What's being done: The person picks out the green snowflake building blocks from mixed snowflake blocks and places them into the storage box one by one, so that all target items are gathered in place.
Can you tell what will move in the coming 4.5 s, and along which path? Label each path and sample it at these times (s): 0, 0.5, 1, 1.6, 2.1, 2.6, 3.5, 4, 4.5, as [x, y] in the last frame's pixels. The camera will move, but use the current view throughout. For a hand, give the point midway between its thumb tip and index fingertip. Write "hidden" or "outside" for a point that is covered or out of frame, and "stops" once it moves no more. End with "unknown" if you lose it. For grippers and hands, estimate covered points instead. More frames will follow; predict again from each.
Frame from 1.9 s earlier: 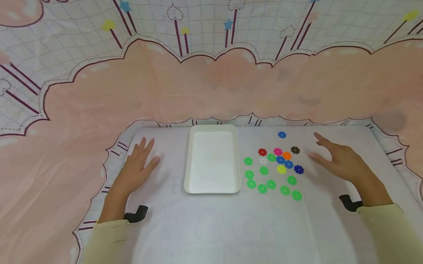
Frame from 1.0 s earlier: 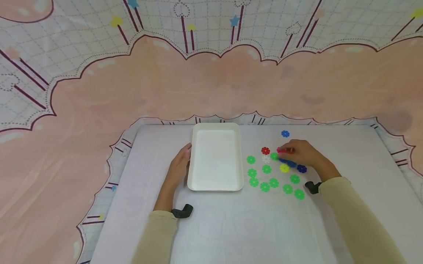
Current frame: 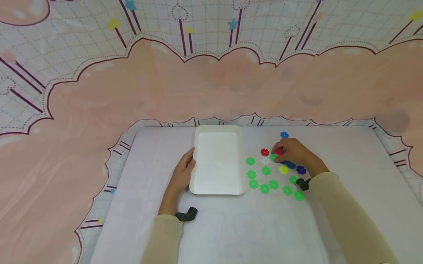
green snowflake block: [274, 158] [275, 156] [269, 153] [257, 149] [241, 144] [222, 143] [209, 143] [208, 144] [207, 146]
right hand: [268, 158] [270, 156] [265, 152] [253, 149] [237, 144] [218, 143] [206, 144] stops

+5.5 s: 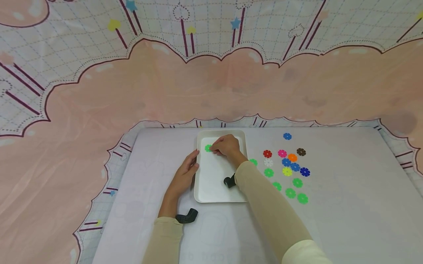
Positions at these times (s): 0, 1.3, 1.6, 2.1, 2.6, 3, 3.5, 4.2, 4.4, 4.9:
right hand: [208, 148] [212, 144] [221, 146] [235, 147] [246, 153] [248, 158] [248, 162] [251, 163] stops

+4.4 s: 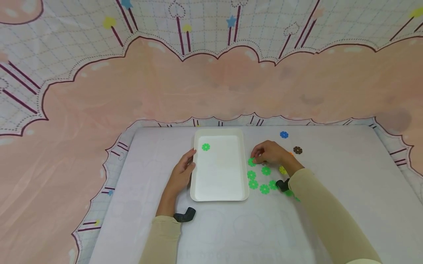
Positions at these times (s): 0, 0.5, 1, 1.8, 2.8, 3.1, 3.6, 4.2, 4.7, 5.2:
green snowflake block: [252, 162] [253, 162] [253, 159] [255, 155] [237, 144] [231, 145] [224, 144] [218, 145] stops
right hand: [248, 160] [249, 160] [249, 158] [251, 153] [234, 142] [228, 142] [221, 143] [216, 144] stops

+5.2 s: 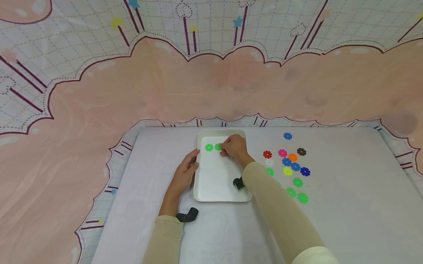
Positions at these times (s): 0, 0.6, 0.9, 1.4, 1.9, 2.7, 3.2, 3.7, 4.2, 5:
right hand: [217, 147] [218, 147] [218, 147] [217, 147] [221, 143] [240, 147] [248, 161] [248, 173] [250, 176] [254, 173]

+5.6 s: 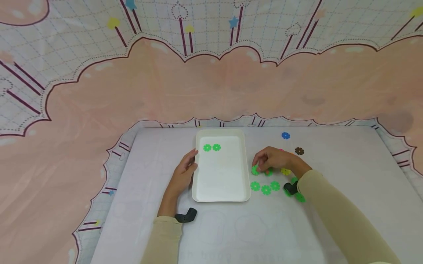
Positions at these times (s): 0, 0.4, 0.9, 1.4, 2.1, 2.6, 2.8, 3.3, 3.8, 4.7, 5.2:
green snowflake block: [255, 170] [257, 168] [255, 159] [241, 156] [224, 153] [216, 154] [214, 154] [210, 155] stops
right hand: [251, 170] [252, 167] [249, 159] [237, 154] [220, 151] [213, 152] [211, 153] [207, 154] stops

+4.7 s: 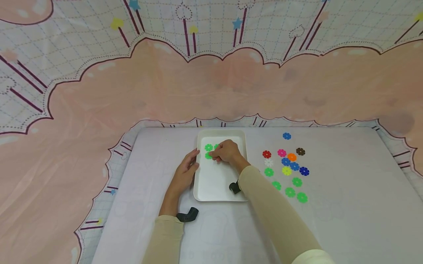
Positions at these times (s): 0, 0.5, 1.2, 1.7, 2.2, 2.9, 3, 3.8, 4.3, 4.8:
right hand: [208, 154] [208, 155] [209, 153] [211, 152] [221, 153] [244, 161] [246, 163] [262, 170] [263, 172] [267, 172]

